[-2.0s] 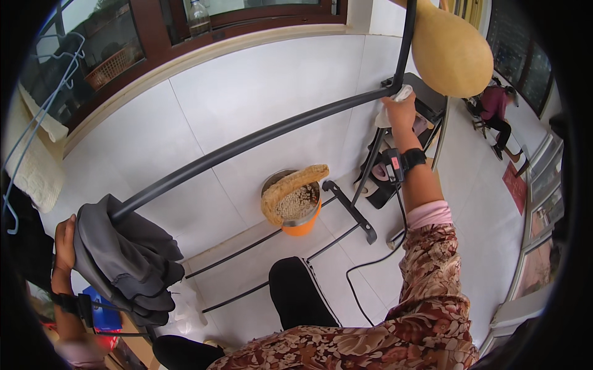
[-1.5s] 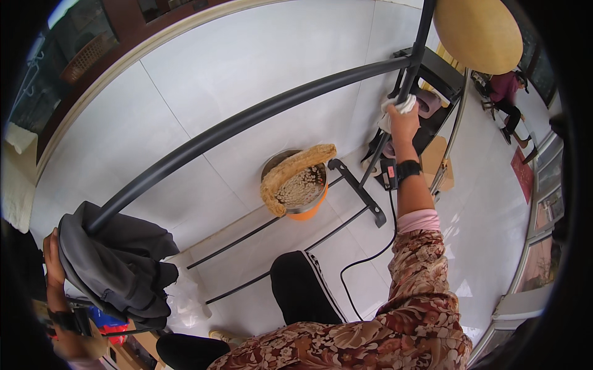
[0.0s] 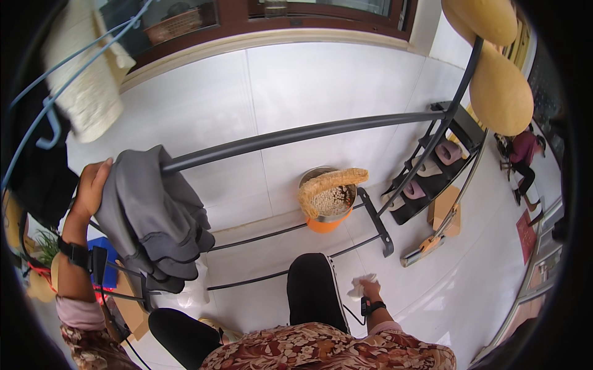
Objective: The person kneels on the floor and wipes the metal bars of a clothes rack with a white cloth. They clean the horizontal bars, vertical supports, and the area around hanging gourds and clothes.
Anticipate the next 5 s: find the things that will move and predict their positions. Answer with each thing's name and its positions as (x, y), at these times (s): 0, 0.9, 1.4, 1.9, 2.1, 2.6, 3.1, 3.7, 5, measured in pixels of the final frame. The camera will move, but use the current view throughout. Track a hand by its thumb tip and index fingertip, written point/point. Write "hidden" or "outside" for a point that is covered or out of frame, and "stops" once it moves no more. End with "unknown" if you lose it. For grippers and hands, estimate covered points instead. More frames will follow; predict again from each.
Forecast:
white cleaning cloth: (360, 286) (236, 150) (388, 111) (175, 163) (179, 161) (410, 113) (428, 111) (174, 166) (409, 152)
left hand: (107, 161)/(106, 175) (119, 156)/(118, 174) (120, 153)/(121, 172) (118, 156)/(117, 171) (115, 157)/(113, 173) (109, 158)/(108, 175) (111, 161)/(110, 176) (117, 157)/(119, 172) (111, 157)/(114, 167)
right hand: (360, 282)/(366, 277) (244, 158)/(231, 135) (385, 127)/(386, 99) (189, 176)/(172, 147) (195, 177)/(176, 150) (409, 125)/(411, 101) (425, 122)/(426, 100) (185, 194)/(162, 156) (396, 157)/(410, 143)

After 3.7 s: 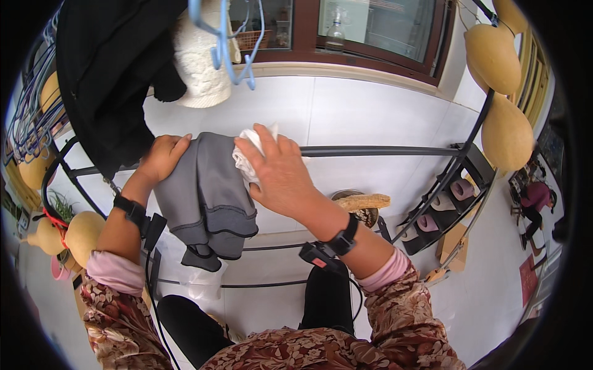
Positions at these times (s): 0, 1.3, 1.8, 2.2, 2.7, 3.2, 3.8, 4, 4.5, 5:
white cleaning cloth: (250, 154) (428, 181) (286, 256) (288, 261) (337, 144) (173, 152) (77, 169) (91, 166) (259, 145) (360, 142)
gray garment: (208, 196) (208, 191) (363, 184) (386, 181) stops
left hand: (189, 136)/(181, 151) (183, 134)/(178, 145) (367, 142)/(349, 134) (326, 240)/(337, 221) (163, 206)/(142, 185) (210, 236)/(209, 232) (215, 249)/(218, 247) (214, 249)/(214, 246) (205, 256)/(205, 255) (202, 259)/(201, 257)
right hand: (252, 180)/(244, 144) (417, 184)/(429, 174) (283, 268)/(282, 253) (281, 267)/(281, 246) (329, 161)/(338, 132) (171, 165)/(169, 138) (83, 180)/(81, 161) (99, 179)/(90, 159) (259, 160)/(251, 131) (355, 153)/(355, 127)

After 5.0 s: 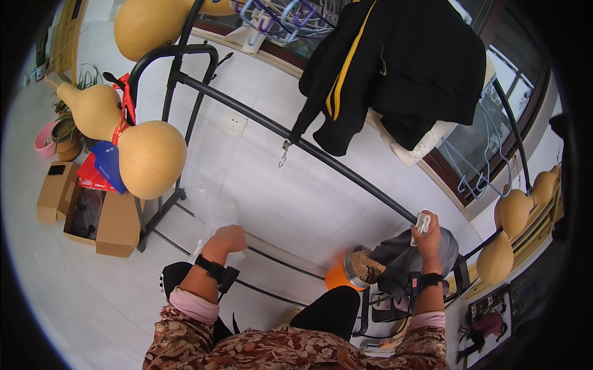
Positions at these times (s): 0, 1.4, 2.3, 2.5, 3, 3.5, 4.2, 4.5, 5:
white cleaning cloth: (422, 224) (295, 139) (399, 208) (352, 175) (215, 94) (187, 81) (379, 196) (414, 222) (393, 203)
left hand: (242, 244)/(238, 241) (249, 238)/(244, 232) (269, 162)/(269, 138) (278, 165)/(276, 137) (223, 146)/(226, 139) (235, 160)/(235, 155) (255, 154)/(256, 128) (251, 157)/(251, 126) (254, 161)/(252, 122)
right hand: (414, 228)/(425, 213) (289, 150)/(296, 126) (391, 217)/(399, 199) (343, 186)/(355, 165) (218, 111)/(229, 91) (193, 96)/(201, 77) (375, 202)/(382, 184) (409, 226)/(418, 211) (387, 210)/(395, 193)

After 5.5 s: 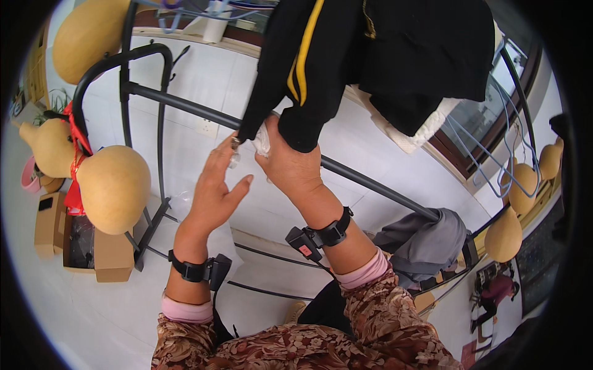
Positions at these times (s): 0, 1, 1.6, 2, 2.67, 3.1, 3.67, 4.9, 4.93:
white cleaning cloth: (262, 141) (408, 200) (400, 196) (414, 200) (375, 180) (376, 183) (212, 115) (339, 165) (347, 169)
left hand: (246, 180)/(239, 139) (225, 239)/(222, 231) (223, 272)/(217, 266) (234, 271)/(229, 262) (226, 271)/(220, 263) (245, 273)/(238, 267) (243, 263)/(236, 261) (229, 259)/(223, 251) (229, 259)/(222, 252)
right hand: (263, 151)/(266, 118) (403, 208)/(412, 190) (395, 207)/(404, 187) (409, 210)/(416, 192) (370, 194)/(377, 169) (364, 192)/(368, 175) (195, 128)/(216, 93) (331, 179)/(338, 155) (341, 183)/(346, 160)

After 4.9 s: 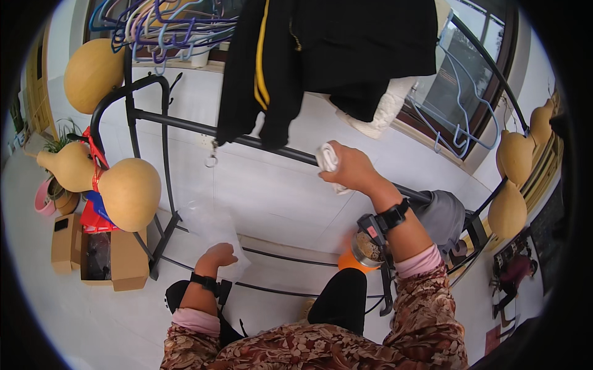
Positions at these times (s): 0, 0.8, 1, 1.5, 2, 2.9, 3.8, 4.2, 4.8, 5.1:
white cleaning cloth: (328, 162) (357, 247) (293, 276) (270, 276) (244, 253) hidden (343, 113) (342, 110) (339, 105) (352, 114)
left hand: (236, 260)/(230, 254) (260, 273)/(254, 264) (281, 282)/(282, 274) (265, 275)/(272, 271) (242, 242)/(238, 238) (206, 107)/(199, 93) (335, 119)/(350, 103) (292, 103)/(296, 87) (335, 112)/(347, 93) (343, 119)/(361, 107)
right hand: (323, 175)/(327, 154) (350, 254)/(355, 239) (298, 277)/(296, 261) (275, 275)/(273, 267) (274, 298)/(272, 288) (281, 294)/(280, 286) (274, 296)/(275, 289) stops

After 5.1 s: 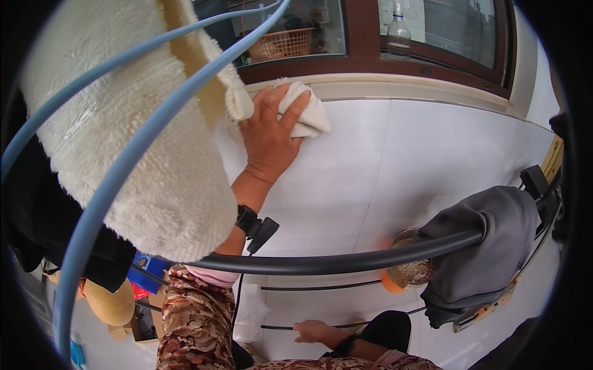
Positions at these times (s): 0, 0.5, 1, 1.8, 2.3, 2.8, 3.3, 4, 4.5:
white cleaning cloth: (301, 111) (297, 111) (293, 111) (252, 150) (294, 134) (351, 135) (264, 161) (310, 170) (225, 253)
left hand: (295, 124)/(307, 94) (204, 152)/(200, 129) (300, 135)/(303, 102) (246, 162)/(253, 142) (298, 151)/(299, 122) (354, 155)/(371, 134) (265, 177)/(265, 153) (310, 184)/(322, 165) (224, 241)/(215, 231)

